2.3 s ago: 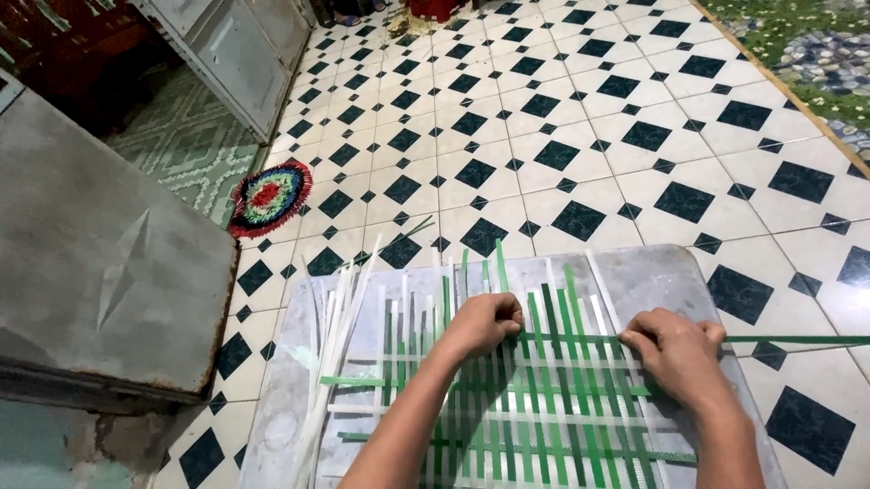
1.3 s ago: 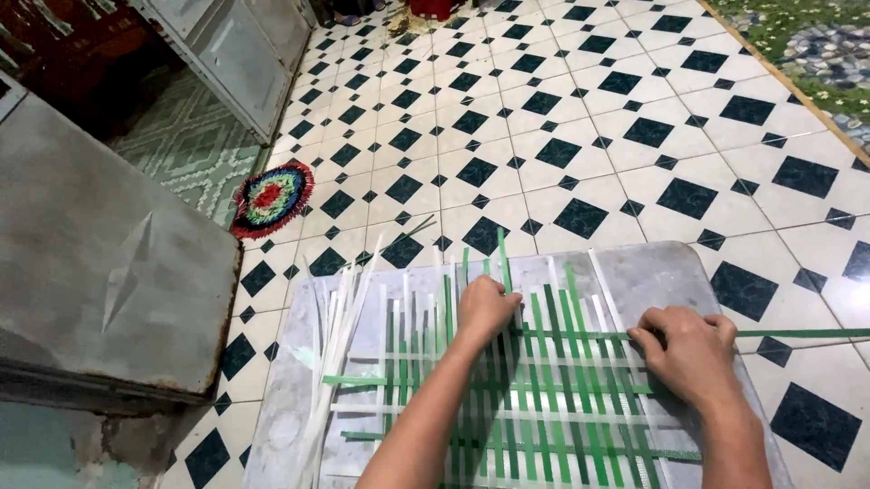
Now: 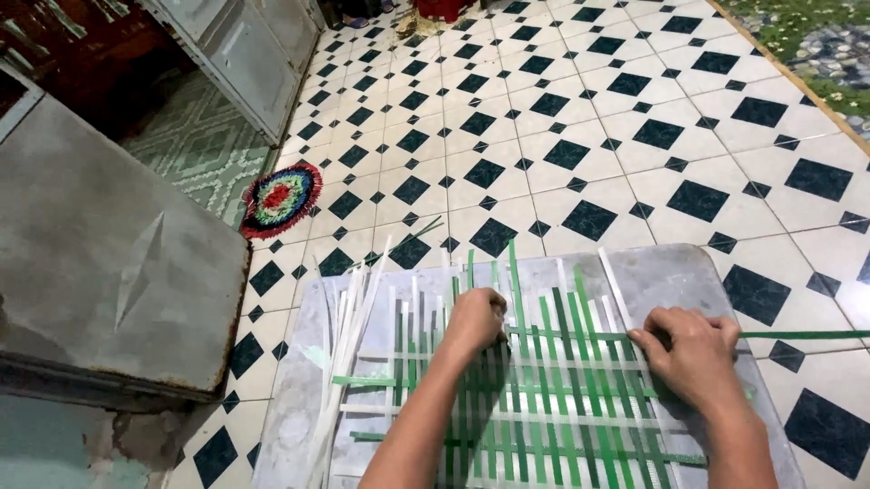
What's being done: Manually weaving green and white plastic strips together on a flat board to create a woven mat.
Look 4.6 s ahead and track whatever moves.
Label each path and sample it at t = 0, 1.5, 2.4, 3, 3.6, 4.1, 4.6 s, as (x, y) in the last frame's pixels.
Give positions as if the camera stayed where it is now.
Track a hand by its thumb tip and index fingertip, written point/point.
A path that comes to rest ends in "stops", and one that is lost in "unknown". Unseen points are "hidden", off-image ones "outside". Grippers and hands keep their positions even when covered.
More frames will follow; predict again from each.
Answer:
long green plastic strip: (701, 334) (689, 339) (685, 340) (682, 341) (674, 333) stops
left hand: (497, 312)/(507, 309) (479, 345)/(501, 317) (489, 293)/(486, 306) (487, 312)/(484, 315) (462, 324)/(487, 299) (472, 313)/(469, 315) (477, 316)/(468, 321)

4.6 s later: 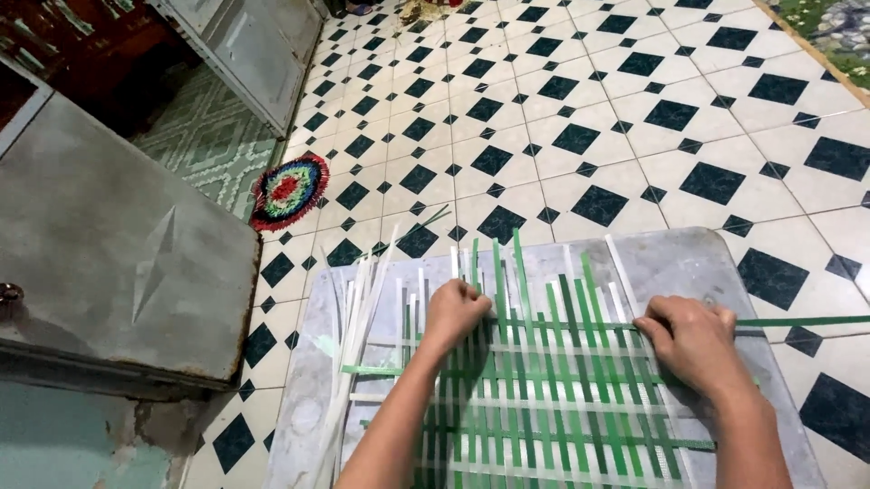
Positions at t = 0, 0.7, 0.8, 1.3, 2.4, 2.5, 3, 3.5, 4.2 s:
long green plastic strip: (687, 325) (678, 319) (674, 319) (678, 327) (667, 328) (666, 328) (654, 324) (652, 321) (666, 325)
left hand: (484, 305)/(476, 310) (479, 315)/(483, 309) (480, 317)/(486, 312) (475, 324)/(490, 318) (475, 294)/(466, 305) (476, 291)/(467, 304) (464, 306)/(477, 298) (458, 327)/(465, 315) (462, 330)/(469, 327)

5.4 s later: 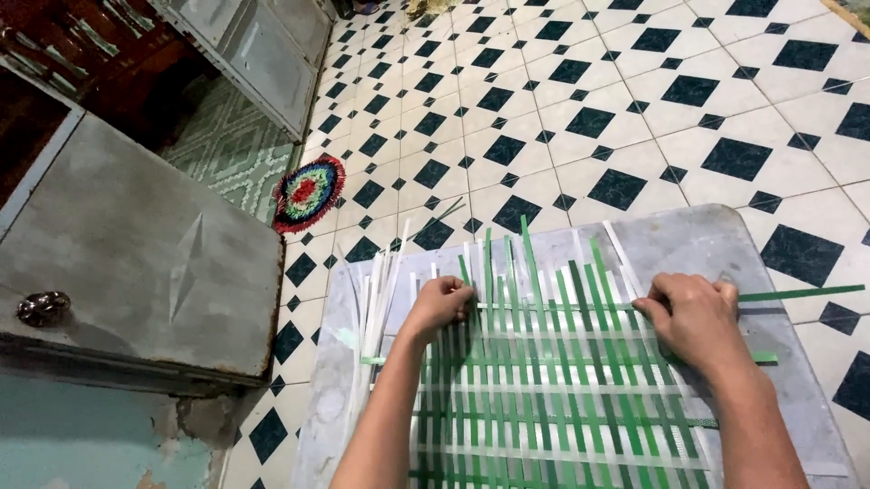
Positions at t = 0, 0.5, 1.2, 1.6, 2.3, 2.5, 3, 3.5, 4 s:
long green plastic strip: (659, 303) (655, 298) (635, 306) (636, 307) (637, 303) (634, 304) (627, 304) (625, 303) (609, 305)
left hand: (471, 294)/(466, 300) (468, 308)/(474, 292) (457, 284)/(456, 270) (453, 283)/(447, 272) (449, 311)/(465, 299) (441, 317)/(458, 298) (438, 309)/(447, 303) (439, 321)/(445, 315) (442, 325)/(446, 314)
right hand: (636, 302)/(653, 313) (645, 296)/(653, 306) (641, 302)/(654, 318) (642, 302)/(653, 319) (645, 300)/(650, 297) (644, 301)/(644, 310) (646, 302)/(649, 311) (644, 301)/(649, 312) (635, 305)/(633, 308)

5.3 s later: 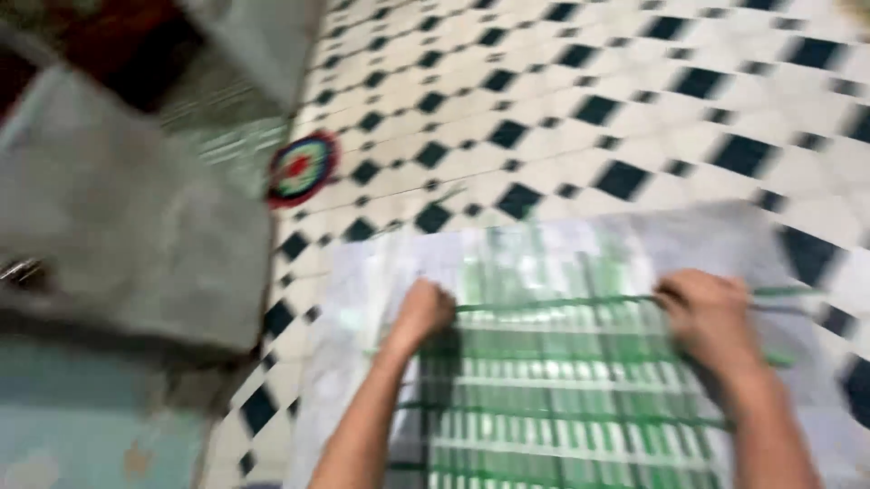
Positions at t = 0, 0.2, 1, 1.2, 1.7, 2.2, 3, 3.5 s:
left hand: (440, 307)/(431, 315) (439, 306)/(438, 315) (439, 299)/(439, 303) (435, 299)/(439, 303) (441, 300)/(442, 305) (423, 304)/(440, 306) (424, 303)/(434, 310) (441, 321)/(436, 309)

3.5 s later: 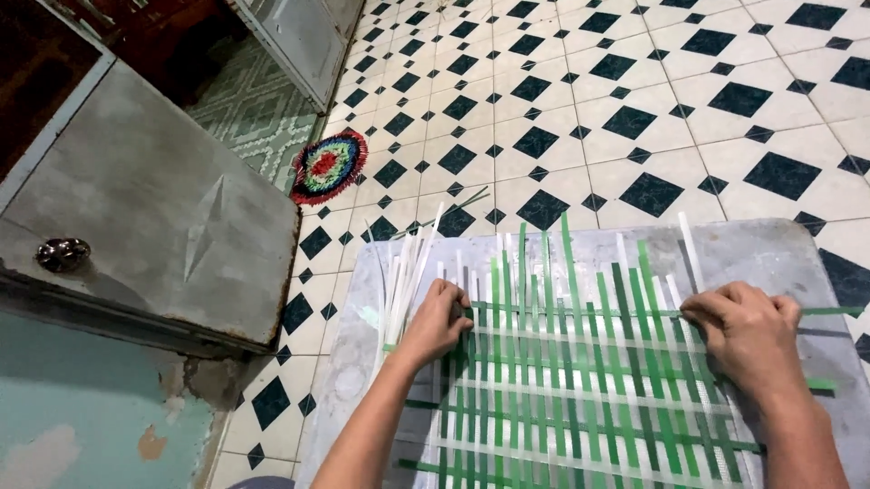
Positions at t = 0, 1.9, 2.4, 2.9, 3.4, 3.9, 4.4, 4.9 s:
long green plastic strip: (657, 312) (615, 315) (645, 317) (636, 314) (637, 318) (636, 315) stops
left hand: (470, 322)/(466, 310) (468, 312)/(465, 300) (474, 310)/(472, 302) (480, 316)/(477, 299) (473, 313)/(470, 298) (479, 313)/(477, 302) (455, 286)/(462, 283) (447, 306)/(463, 304)

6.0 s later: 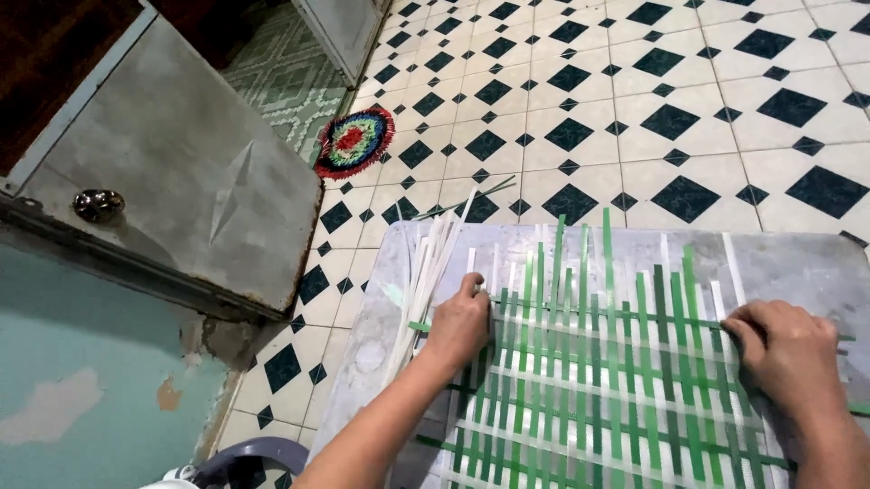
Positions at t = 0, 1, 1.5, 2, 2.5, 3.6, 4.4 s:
left hand: (469, 312)/(477, 316) (486, 319)/(484, 303) (475, 297)/(492, 271) (492, 299)/(479, 278) (488, 285)/(482, 287) (483, 301)/(494, 275) (483, 321)/(490, 305)

